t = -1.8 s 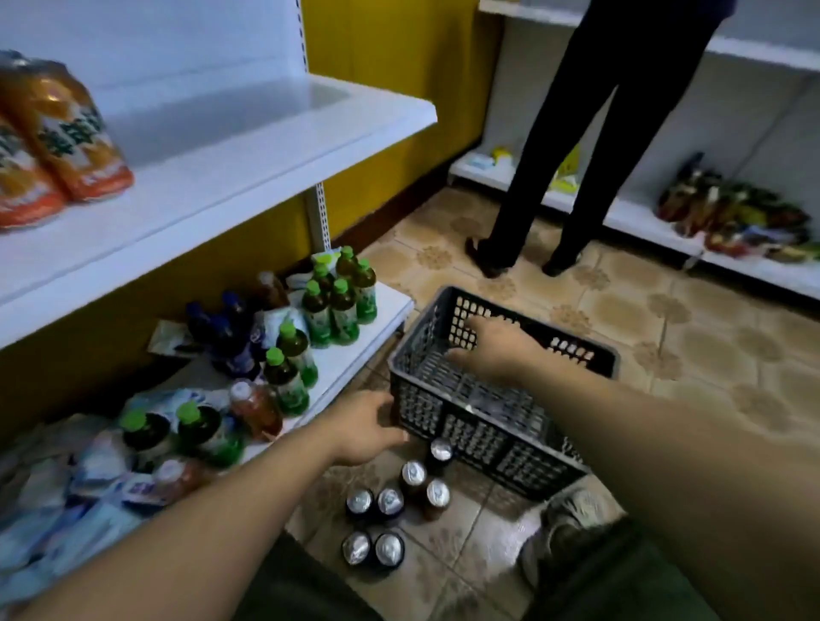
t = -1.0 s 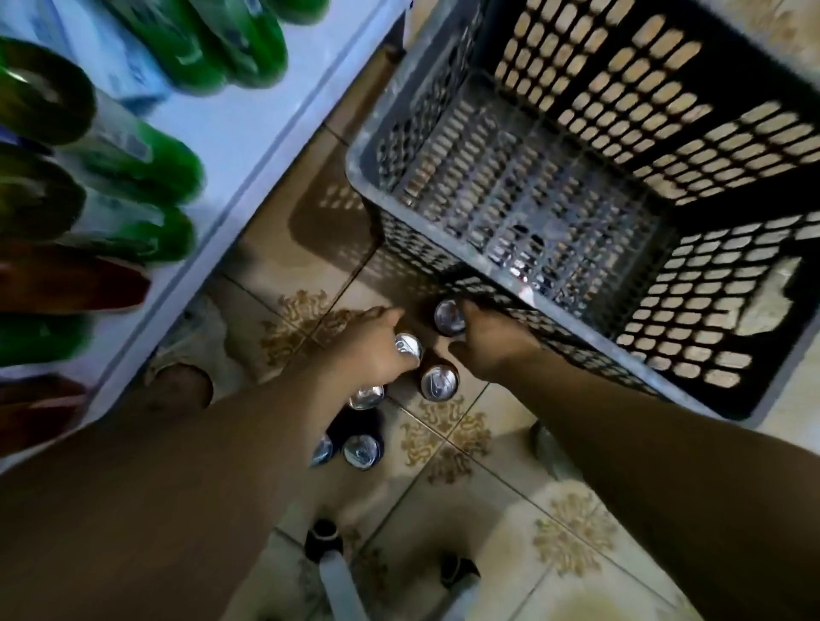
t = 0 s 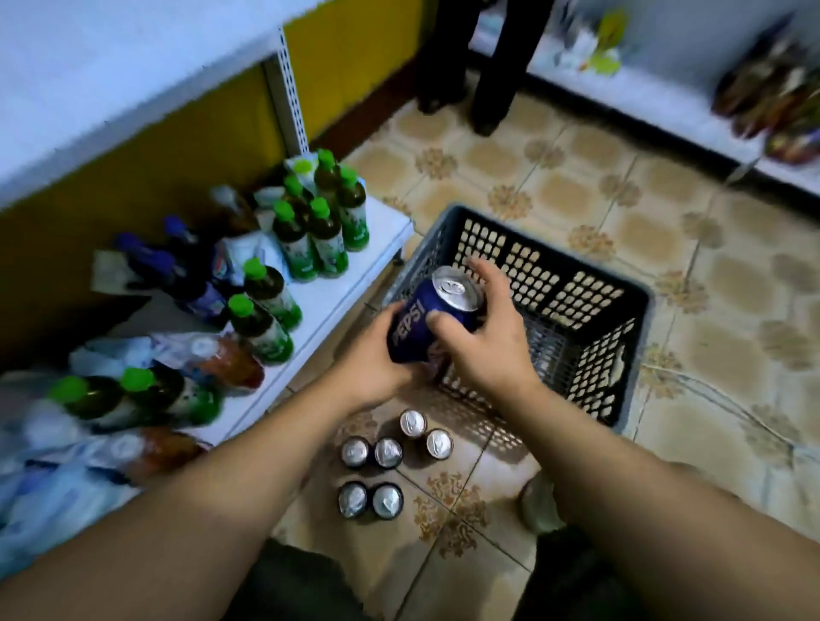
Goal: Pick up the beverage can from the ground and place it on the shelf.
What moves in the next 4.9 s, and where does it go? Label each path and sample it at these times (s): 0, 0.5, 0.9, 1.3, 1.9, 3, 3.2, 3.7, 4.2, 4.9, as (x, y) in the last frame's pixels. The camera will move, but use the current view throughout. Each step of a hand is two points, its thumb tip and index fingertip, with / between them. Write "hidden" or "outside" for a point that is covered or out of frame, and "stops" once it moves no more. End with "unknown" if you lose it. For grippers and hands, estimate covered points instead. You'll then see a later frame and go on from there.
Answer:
blue Pepsi can: (433, 315) outside hidden hidden hidden outside hidden hidden hidden hidden
left hand: (437, 378)/(419, 313) outside unknown

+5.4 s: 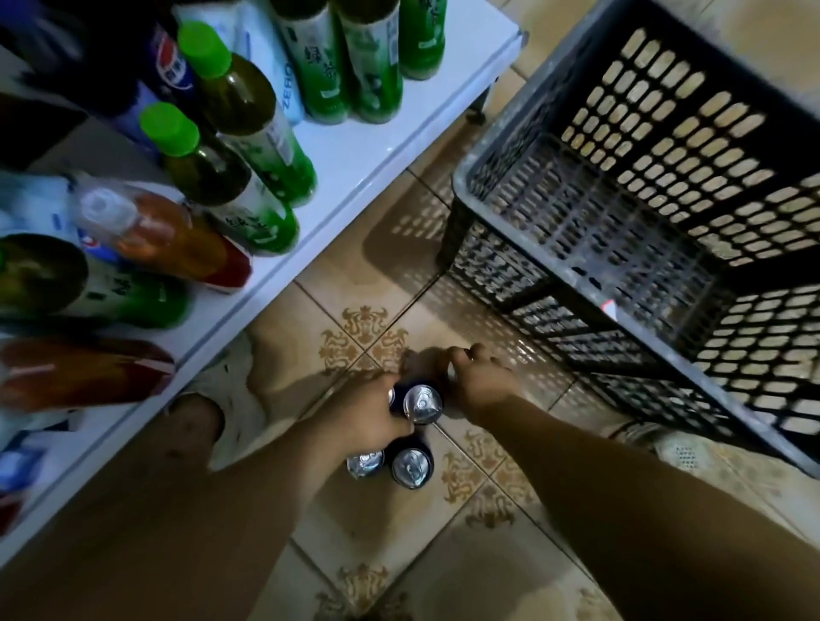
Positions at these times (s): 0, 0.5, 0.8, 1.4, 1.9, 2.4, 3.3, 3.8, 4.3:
orange Mirinda can: (451, 371) (448, 377) (456, 353) hidden hidden hidden hidden hidden hidden
left hand: (412, 427)/(402, 380) (413, 418)/(403, 372) (428, 407)/(413, 339) unknown
right hand: (451, 399)/(452, 356) (446, 404)/(446, 354) (450, 366)/(469, 316) unknown

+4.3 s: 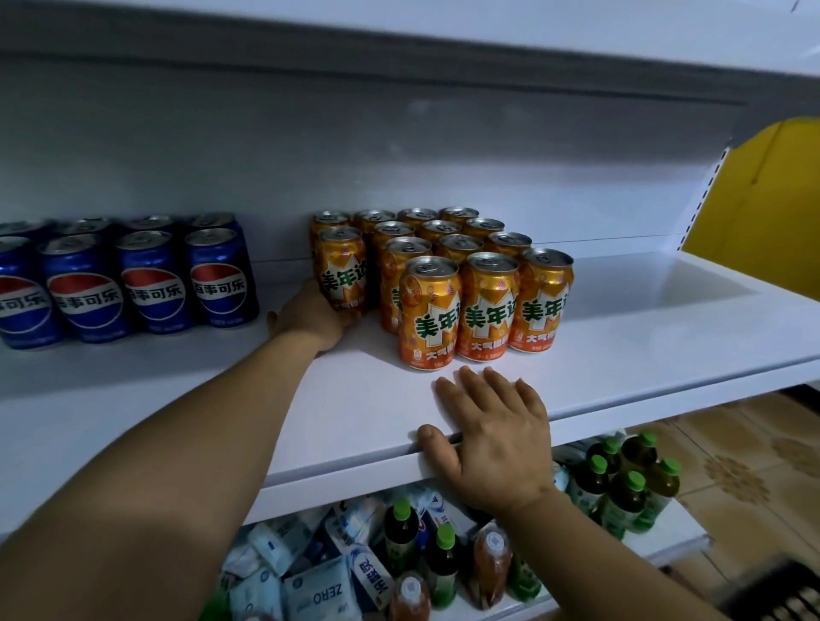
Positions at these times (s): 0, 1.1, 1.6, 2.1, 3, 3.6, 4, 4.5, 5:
orange Mirinda can: outside outside outside outside outside (627, 515) (313, 426) (333, 368) (339, 313)
left hand: (366, 306)/(338, 290) (495, 489)/(452, 407) outside outside outside (617, 587)/(575, 482) (318, 480)/(289, 388) (289, 427)/(274, 377) (286, 427)/(271, 375)
right hand: (426, 405)/(445, 400) (566, 503)/(592, 435) outside outside outside (629, 439)/(671, 383) (293, 381)/(366, 294) (336, 361)/(359, 279) (340, 304)/(360, 240)

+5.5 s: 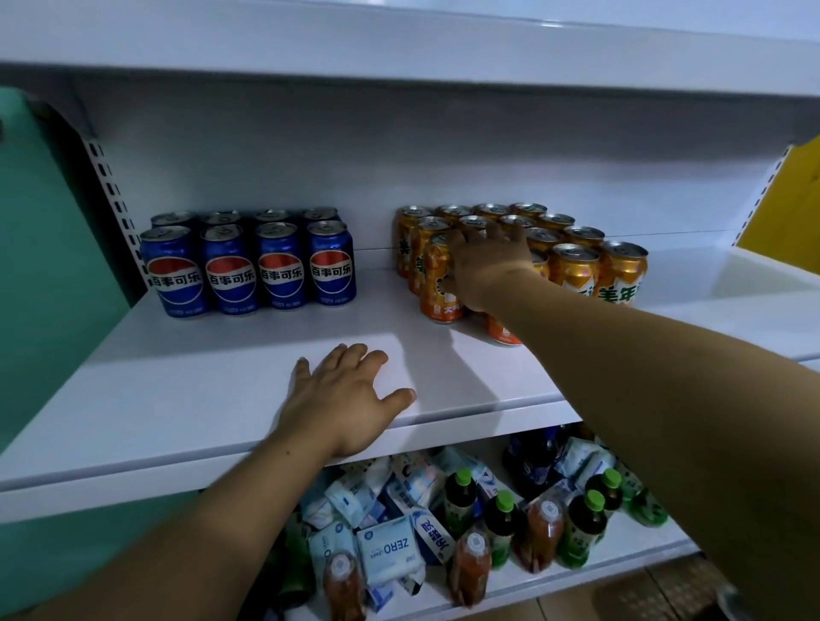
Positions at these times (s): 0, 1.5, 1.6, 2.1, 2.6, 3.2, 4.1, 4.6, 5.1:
blue Pepsi can: outside outside outside outside outside (812, 615) (366, 385) (280, 345) (183, 314)
left hand: (409, 382)/(385, 343) outside outside outside outside outside/(748, 566) (275, 432)/(256, 376) (183, 405)/(168, 362) (183, 402)/(167, 359)
right hand: (441, 276)/(454, 221) outside outside outside outside outside (351, 310)/(403, 275) (272, 300)/(310, 259) (178, 328)/(212, 251)

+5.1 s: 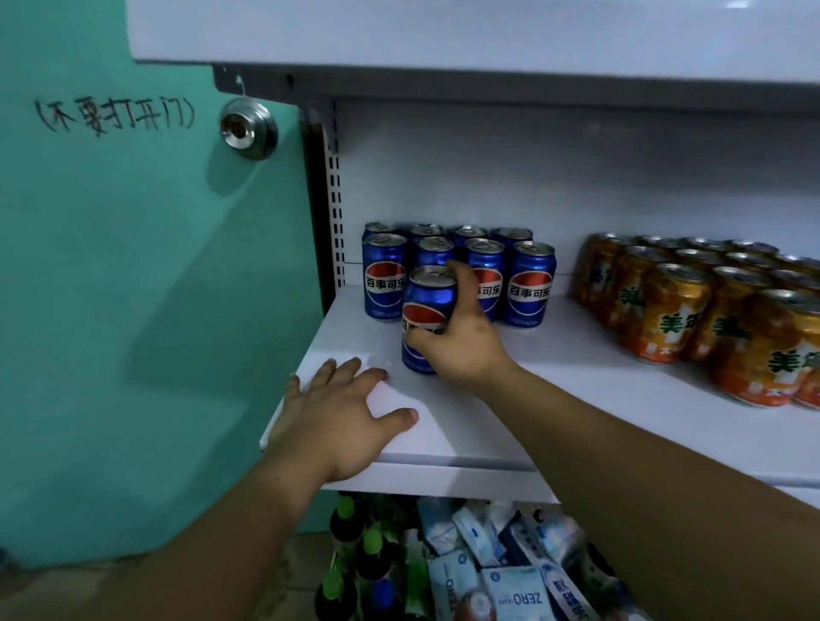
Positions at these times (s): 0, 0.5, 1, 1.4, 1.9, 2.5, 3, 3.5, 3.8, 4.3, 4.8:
blue Pepsi can: (429, 319) (383, 299) stops
blue Pepsi can: outside outside outside outside outside outside outside outside outside outside (561, 389)
left hand: (412, 404)/(385, 358) (414, 404)/(385, 358) (415, 404)/(387, 360) (558, 466)/(516, 418) outside outside outside outside outside outside (433, 427)/(408, 385)
right hand: (408, 331)/(444, 261) (370, 314)/(405, 241) (384, 325)/(422, 257) (709, 399)/(743, 356) outside outside outside outside outside outside (555, 336)/(571, 307)

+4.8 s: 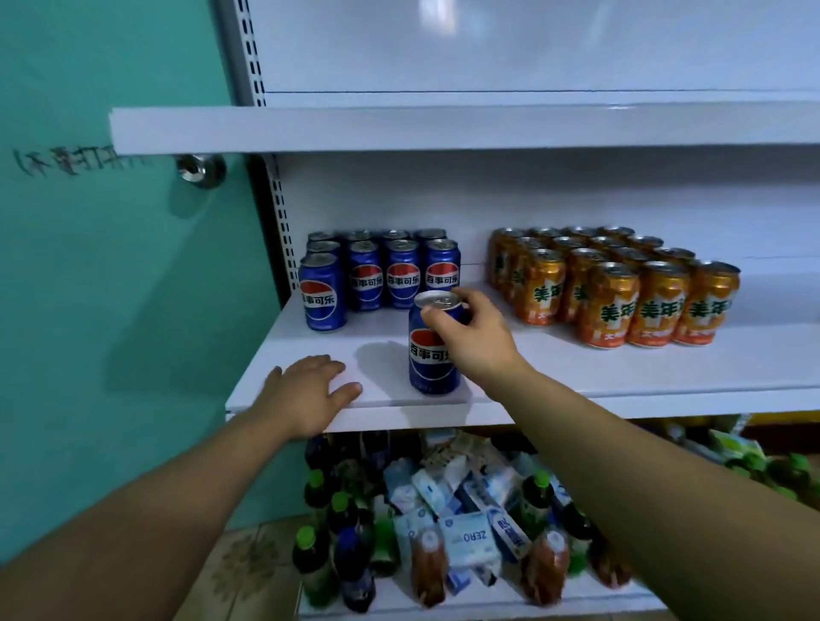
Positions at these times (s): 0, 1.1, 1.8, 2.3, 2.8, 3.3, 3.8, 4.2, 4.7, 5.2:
blue Pepsi can: (436, 342) (364, 294) stops
blue Pepsi can: outside outside outside outside outside outside outside outside outside (675, 407)
left hand: (357, 382)/(342, 356) (351, 374)/(335, 344) (354, 374)/(337, 346) (579, 483)/(552, 424) outside outside outside outside outside/(791, 569) (698, 501)/(651, 398)
right hand: (425, 305)/(446, 285) (351, 293)/(376, 257) (408, 304)/(429, 278) (745, 456)/(790, 415) outside outside outside outside outside (715, 335)/(712, 320)

